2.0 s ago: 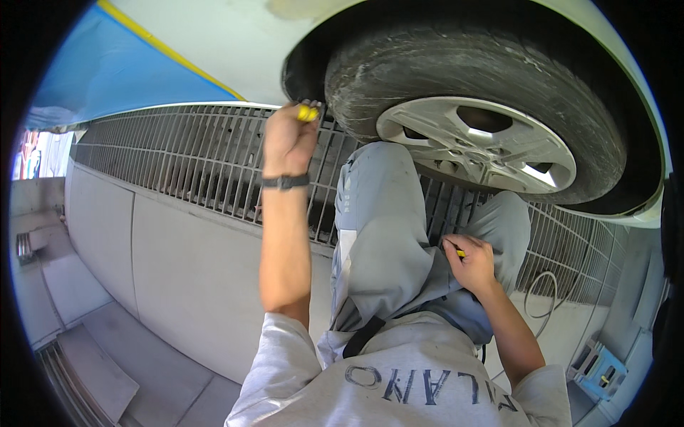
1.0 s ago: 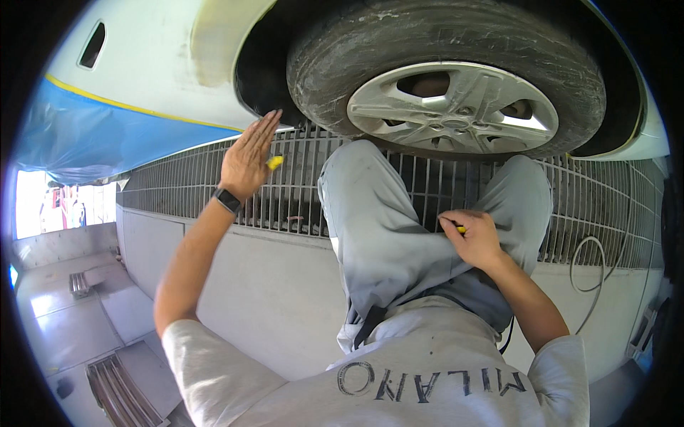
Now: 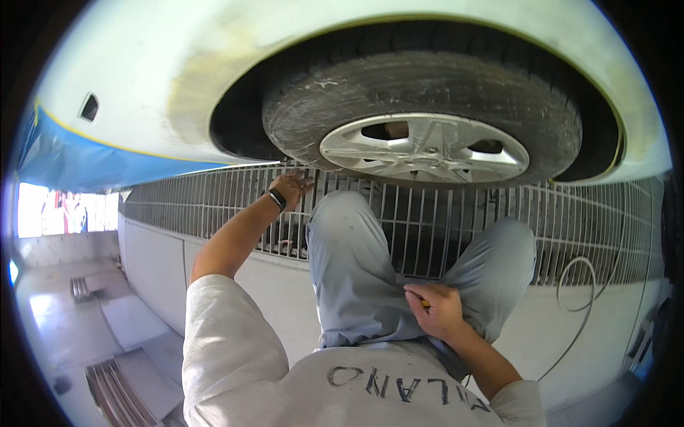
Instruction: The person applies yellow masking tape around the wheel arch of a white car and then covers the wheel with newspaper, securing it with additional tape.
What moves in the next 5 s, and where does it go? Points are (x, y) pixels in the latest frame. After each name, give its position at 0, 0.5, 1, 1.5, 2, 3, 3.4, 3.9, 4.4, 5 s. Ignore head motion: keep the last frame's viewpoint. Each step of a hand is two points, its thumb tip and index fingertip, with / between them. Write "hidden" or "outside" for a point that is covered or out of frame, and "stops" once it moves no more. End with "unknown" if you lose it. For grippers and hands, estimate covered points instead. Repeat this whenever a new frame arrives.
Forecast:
yellow masking tape roll: (425, 303) (420, 322) hidden hidden hidden hidden (96, 418) (71, 370) (88, 366) (98, 373)
folded newspaper with black headlines: hidden hidden hidden hidden hidden (59, 379) (59, 379) (80, 365) (61, 372) (93, 382)
left hand: (303, 194)/(313, 181) (334, 348)/(327, 324) unknown
right hand: (410, 296)/(409, 290) (420, 332)/(415, 313) unknown

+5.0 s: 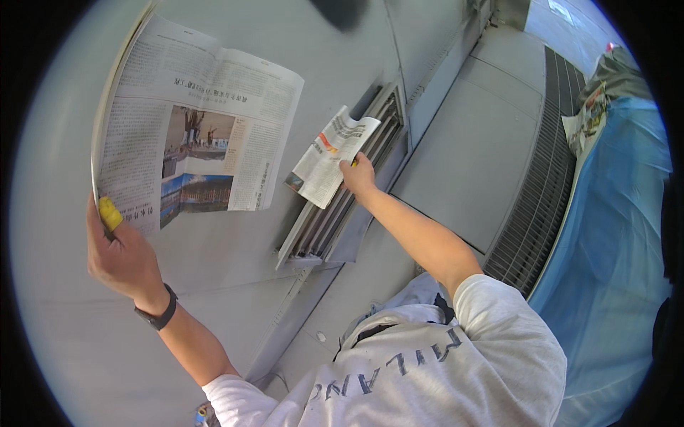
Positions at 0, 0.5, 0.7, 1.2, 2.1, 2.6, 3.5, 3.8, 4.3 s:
yellow masking tape roll: (354, 162) (338, 186) (332, 194) (319, 214) (278, 265) hidden hidden hidden (220, 261)
newspaper sheet with red banner and color photos: (192, 133) (221, 153) (229, 160) (227, 200) (279, 314) (257, 323) (274, 394) (242, 390) (179, 392)
folded newspaper with black headlines: (333, 156) (335, 123) (363, 136) (347, 165) stops
left hand: (103, 203)/(92, 187) (148, 221)/(137, 221) (167, 229)/(157, 228) (201, 278)/(191, 273) (291, 339)/(292, 334) (264, 341)/(240, 337) (286, 355)/(266, 357) (261, 408)/(253, 403) (113, 412)/(108, 413)
right hand: (340, 162)/(343, 161) (338, 124)/(337, 116) (355, 151)/(356, 148) (316, 219)/(311, 216) (292, 290)/(286, 286) (260, 287)/(256, 286) (272, 340)/(274, 339) (262, 337)/(262, 332) (232, 288)/(230, 276)

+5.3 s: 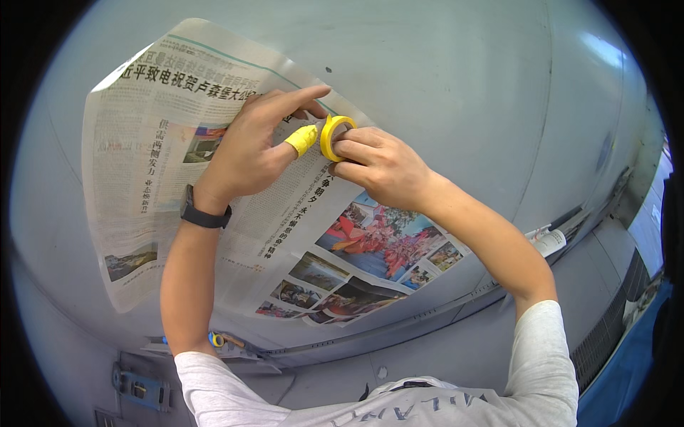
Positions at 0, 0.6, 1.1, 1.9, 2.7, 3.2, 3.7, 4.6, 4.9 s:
yellow masking tape roll: (338, 138) (387, 138) (389, 135) (379, 136) (463, 232) (477, 251) (476, 251) outside outside
newspaper sheet with red banner and color photos: (283, 203) (255, 197) (240, 200) (285, 205) (316, 245) (332, 249) (323, 244) (436, 398) outside
left hand: (307, 135)/(331, 95) (184, 53)/(183, 49) (145, 22)/(146, 14) (326, 143)/(301, 86) (386, 213)/(382, 160) (415, 249)/(431, 211) (438, 258)/(464, 244) (497, 400)/(501, 408) outside
right hand: (348, 174)/(343, 171) (383, 165)/(348, 133) (373, 149)/(343, 111) (365, 153)/(330, 111) (446, 230)/(450, 230) (467, 252)/(471, 246) (464, 250)/(465, 247) outside outside

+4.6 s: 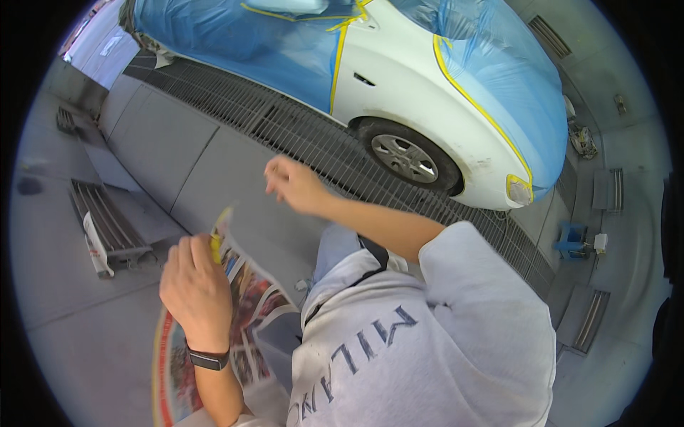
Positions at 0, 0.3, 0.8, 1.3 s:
yellow masking tape roll: (260, 197) (326, 147) (421, 151) (510, 163)
newspaper sheet with red banner and color photos: (235, 326) (303, 238) (376, 144) (425, 143)
left hand: (202, 252)/(204, 241) (267, 184)/(268, 167) (342, 127)/(355, 106) (379, 140)/(389, 119)
right hand: (269, 182)/(264, 173) (322, 192)/(309, 152) (409, 161)/(408, 153) (492, 166)/(494, 161)

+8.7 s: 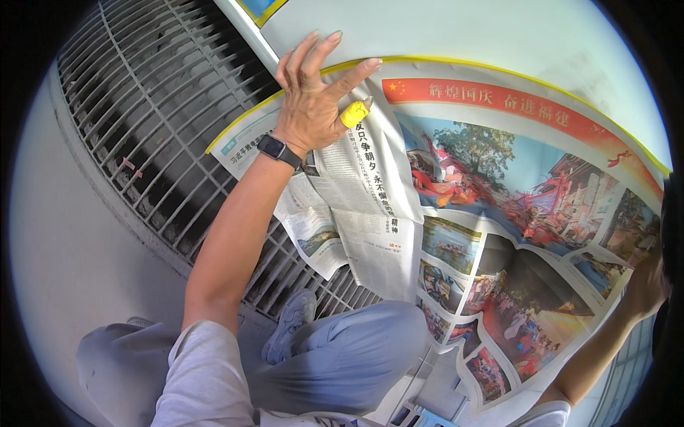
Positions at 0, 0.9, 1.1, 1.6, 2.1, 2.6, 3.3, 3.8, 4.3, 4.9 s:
yellow masking tape roll: hidden hidden hidden hidden (646, 267) (616, 302) hidden hidden hidden (576, 247)
newspaper sheet with red banner and color photos: (444, 213) (462, 216) (465, 213) (487, 223) (505, 230) (511, 241) (519, 252) (519, 261) stops
left hand: (371, 103)/(381, 69) (370, 101)/(377, 61) (371, 99)/(382, 61) (411, 102)/(427, 62) (421, 101)/(436, 59) (442, 107)/(460, 64) (468, 114)/(482, 53) (512, 140)/(529, 71) (541, 176)/(557, 96) (555, 184)/(578, 111)
right hand: (664, 227)/(665, 217) (642, 232)/(648, 218) (638, 232)/(644, 221) (630, 237)/(636, 225) (616, 274)/(629, 261) (570, 295)/(591, 288) (590, 253)/(597, 249) (572, 246)/(581, 241) (561, 238)/(572, 235) (555, 233)/(567, 232)

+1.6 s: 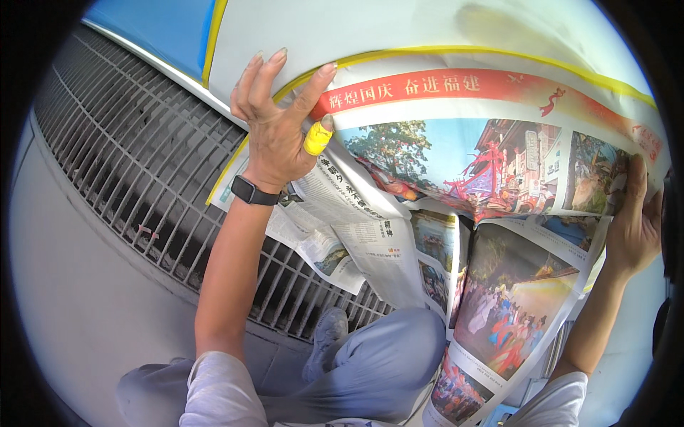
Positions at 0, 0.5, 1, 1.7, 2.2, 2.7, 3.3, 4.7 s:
yellow masking tape roll: hidden (662, 199) (632, 256) hidden hidden hidden (578, 201) (621, 230)
newspaper sheet with red banner and color photos: (444, 208) (459, 212) (464, 222) (485, 230) (493, 239) (495, 244) (500, 240) (546, 236)
left hand: (336, 116)/(335, 74) (341, 114)/(341, 67) (359, 111)/(362, 62) (367, 112)/(369, 42) (412, 118)/(418, 33) (462, 141)/(464, 41) (493, 141)/(498, 46) (550, 146)/(592, 93)
right hand: (635, 169)/(637, 151) (628, 219)/(640, 198) (572, 261)/(596, 247) (593, 204)/(601, 196) (570, 201)/(580, 193) (554, 197)/(566, 190) (545, 193)/(560, 188) (579, 183)/(597, 193)

